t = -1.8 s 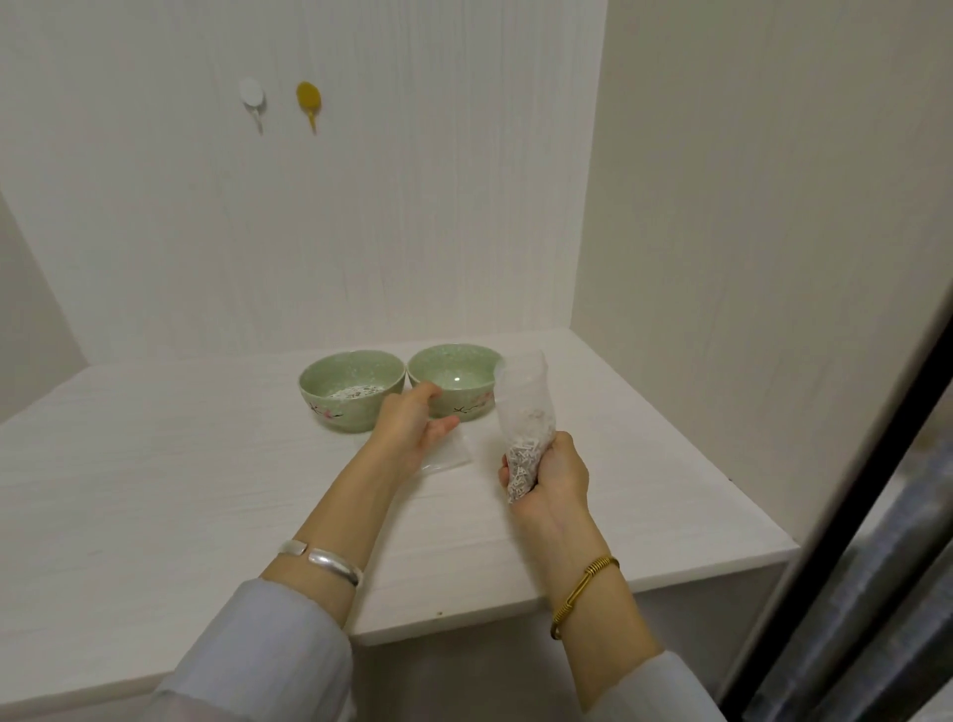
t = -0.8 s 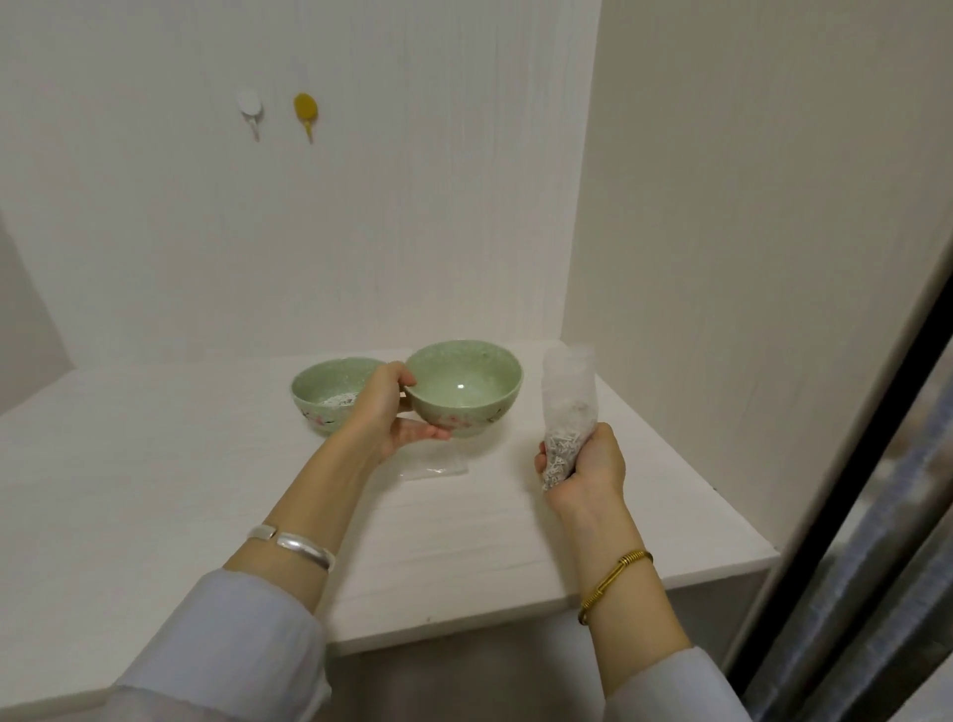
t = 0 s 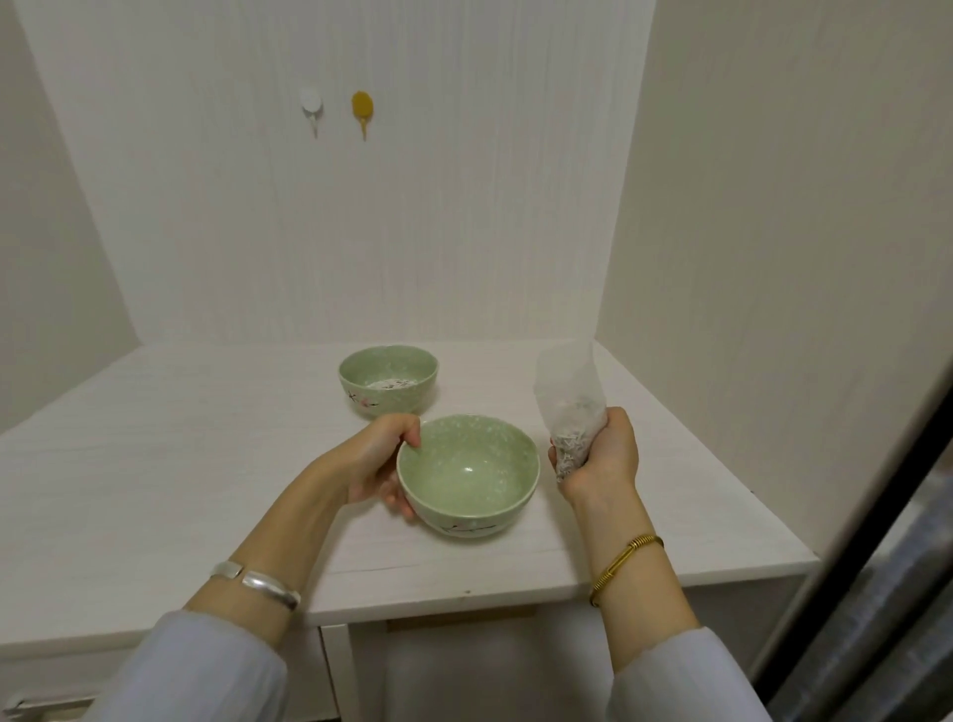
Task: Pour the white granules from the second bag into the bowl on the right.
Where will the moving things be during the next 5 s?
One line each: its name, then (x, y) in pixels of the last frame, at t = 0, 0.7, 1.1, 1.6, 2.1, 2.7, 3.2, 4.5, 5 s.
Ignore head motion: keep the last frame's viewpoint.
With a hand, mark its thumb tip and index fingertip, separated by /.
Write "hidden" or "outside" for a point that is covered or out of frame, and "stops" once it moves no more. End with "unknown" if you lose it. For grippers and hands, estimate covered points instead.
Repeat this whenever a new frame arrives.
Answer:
clear plastic bag: (572, 409) (543, 415) (534, 425) (533, 424) (533, 423) (528, 423) stops
left hand: (415, 450)/(435, 479) (440, 436)/(456, 445) stops
right hand: (582, 421)/(595, 430) (576, 404)/(595, 425) (581, 396)/(601, 422) (588, 380)/(598, 411) (587, 376)/(580, 396) (580, 367)/(580, 392) (579, 367)/(579, 390) (573, 362)/(573, 383) (571, 363)/(570, 385)

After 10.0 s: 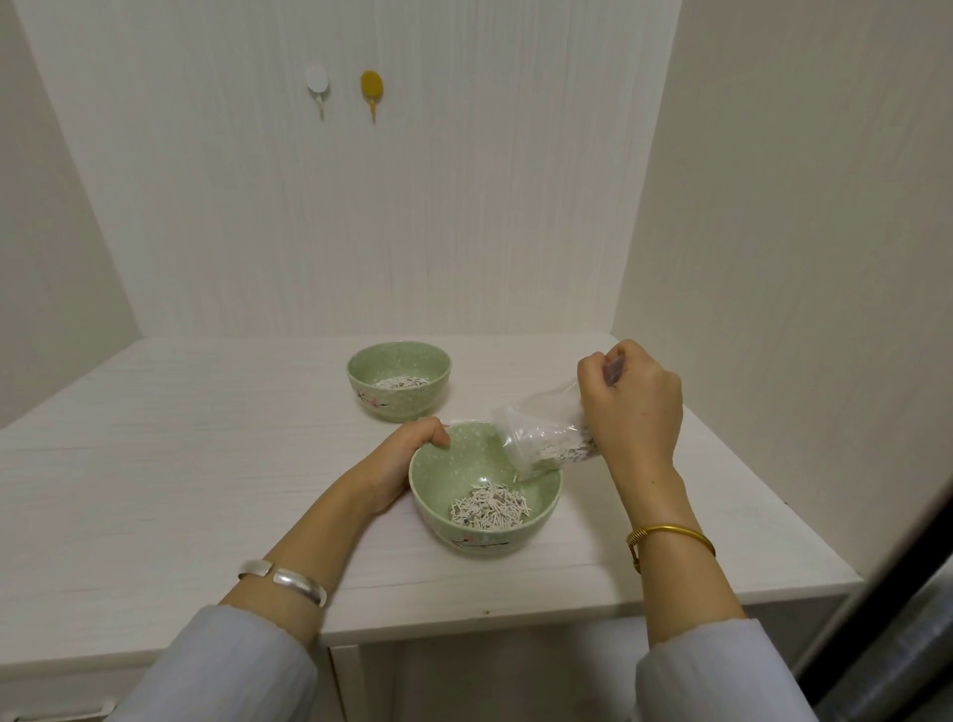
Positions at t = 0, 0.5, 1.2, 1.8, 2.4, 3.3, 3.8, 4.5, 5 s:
clear plastic bag: (552, 426) (555, 426) (555, 424) (555, 424) (554, 421) (553, 420) (552, 421) (525, 427) (503, 448)
right hand: (601, 355)/(604, 384) (603, 353)/(607, 381) (603, 350)/(605, 376) (602, 348)/(607, 374) (600, 343)/(604, 368) (596, 336)/(601, 362) (593, 335)/(597, 360) (556, 335)/(561, 358) (484, 355)/(502, 369)

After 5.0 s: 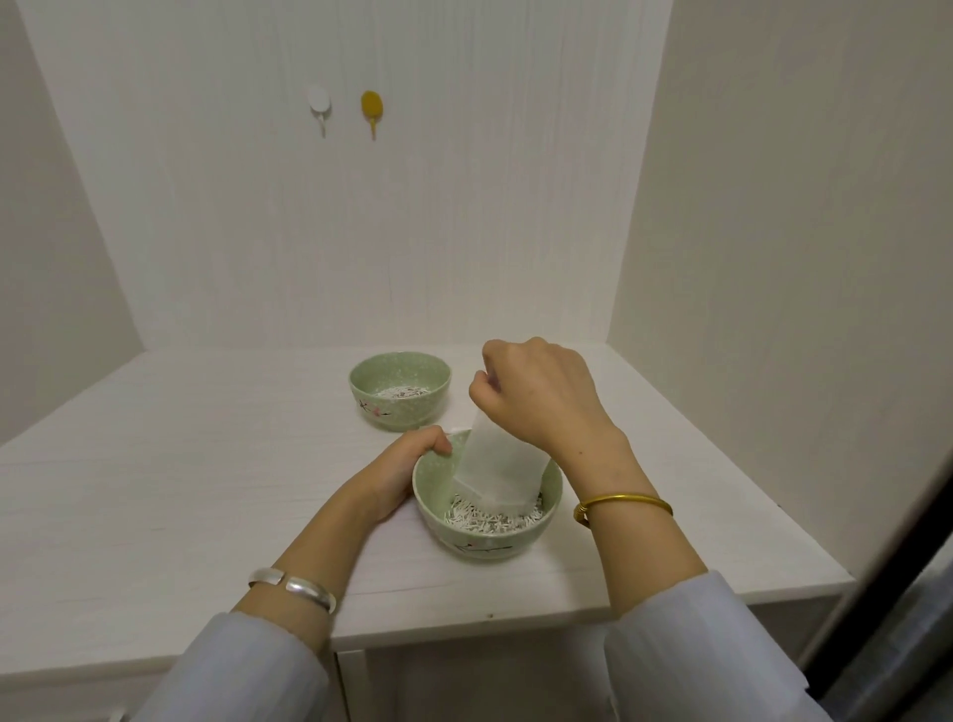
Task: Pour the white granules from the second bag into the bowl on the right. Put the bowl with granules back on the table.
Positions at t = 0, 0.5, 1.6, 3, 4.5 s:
green ceramic bowl: (487, 496) (487, 500) (487, 500) (478, 457) (515, 372)
clear plastic bag: (503, 454) (493, 453) (484, 388) (560, 466) (549, 465)
left hand: (451, 454)/(481, 463) (507, 453)/(502, 430) (483, 408)/(485, 397) (441, 491)/(469, 452) (506, 385)/(486, 379)
right hand: (484, 364)/(501, 377) (454, 364)/(480, 366) (494, 425)/(484, 421) (590, 456)/(593, 450) (601, 447)/(596, 440)

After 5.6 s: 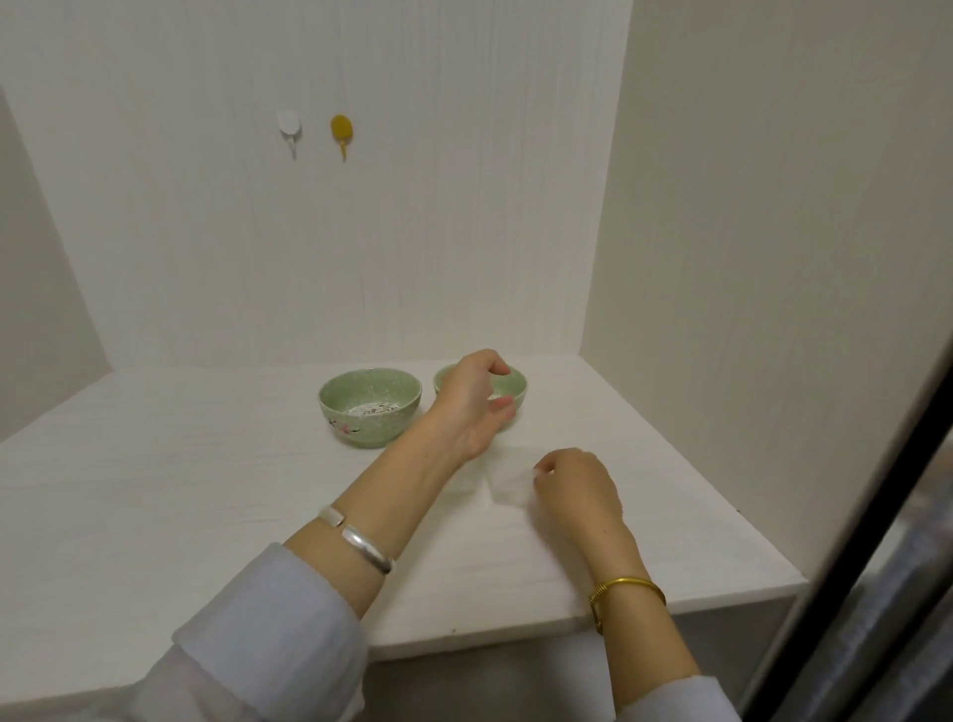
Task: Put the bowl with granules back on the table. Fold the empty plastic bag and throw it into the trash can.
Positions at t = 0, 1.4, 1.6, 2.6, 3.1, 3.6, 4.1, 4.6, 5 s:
clear plastic bag: (515, 476) (509, 410) (529, 432) outside outside outside outside hidden hidden
left hand: (509, 374)/(498, 364) (483, 415)/(504, 395) (496, 440)/(516, 418) (802, 644)/(858, 607) outside outside outside (736, 578)/(787, 609) (450, 477)/(474, 488)
right hand: (550, 473)/(534, 478) (534, 433)/(513, 420) (556, 443)/(536, 427) (889, 675)/(884, 662) outside outside outside (750, 552)/(741, 539) (481, 475)/(471, 449)

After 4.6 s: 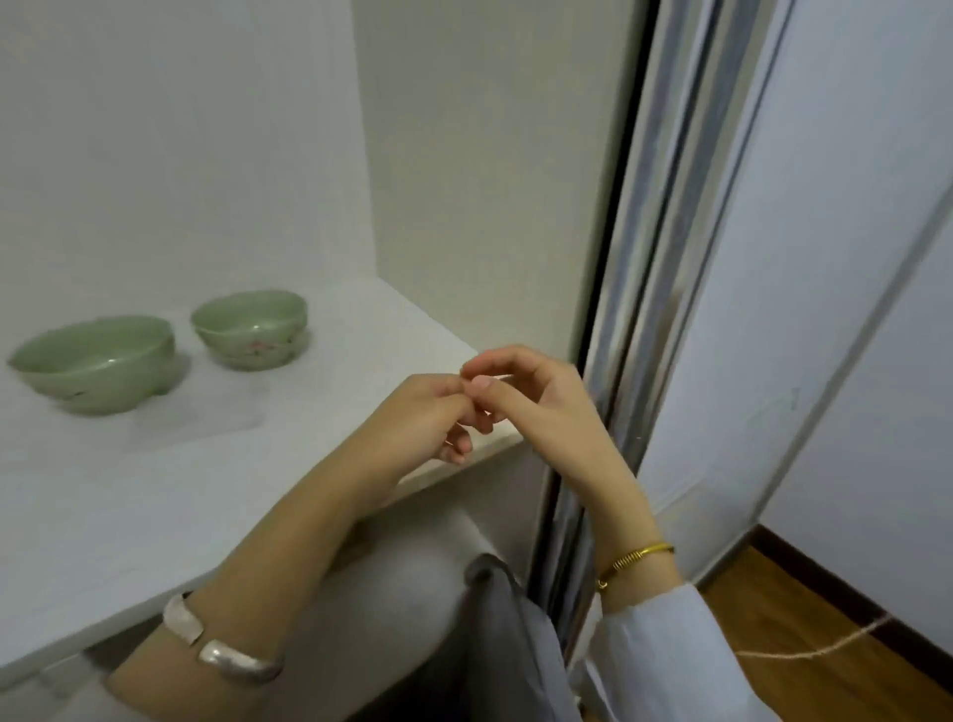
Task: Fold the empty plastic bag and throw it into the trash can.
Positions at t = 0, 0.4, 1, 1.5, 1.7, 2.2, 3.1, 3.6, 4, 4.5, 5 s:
clear plastic bag: (198, 414) (198, 414) (183, 401) (150, 373) (149, 351) (157, 335) (222, 351) (386, 371) (640, 441) (883, 686) outside
left hand: (472, 411)/(503, 420) (190, 405)/(223, 409) (132, 412)/(152, 399) (161, 373)/(172, 383) (150, 345)/(177, 348) (151, 339)/(171, 325) (174, 375)/(174, 358) (365, 349)/(375, 352) (602, 419)/(611, 438) (811, 658)/(836, 691) outside
right hand: (469, 384)/(462, 376) (239, 397)/(227, 375) (232, 377)/(211, 377) (133, 308)/(132, 299) (136, 296)/(183, 249) (185, 330)/(151, 327) (226, 332)/(221, 324) (398, 361)/(392, 341) (651, 438)/(642, 418) (899, 675)/(895, 676) outside

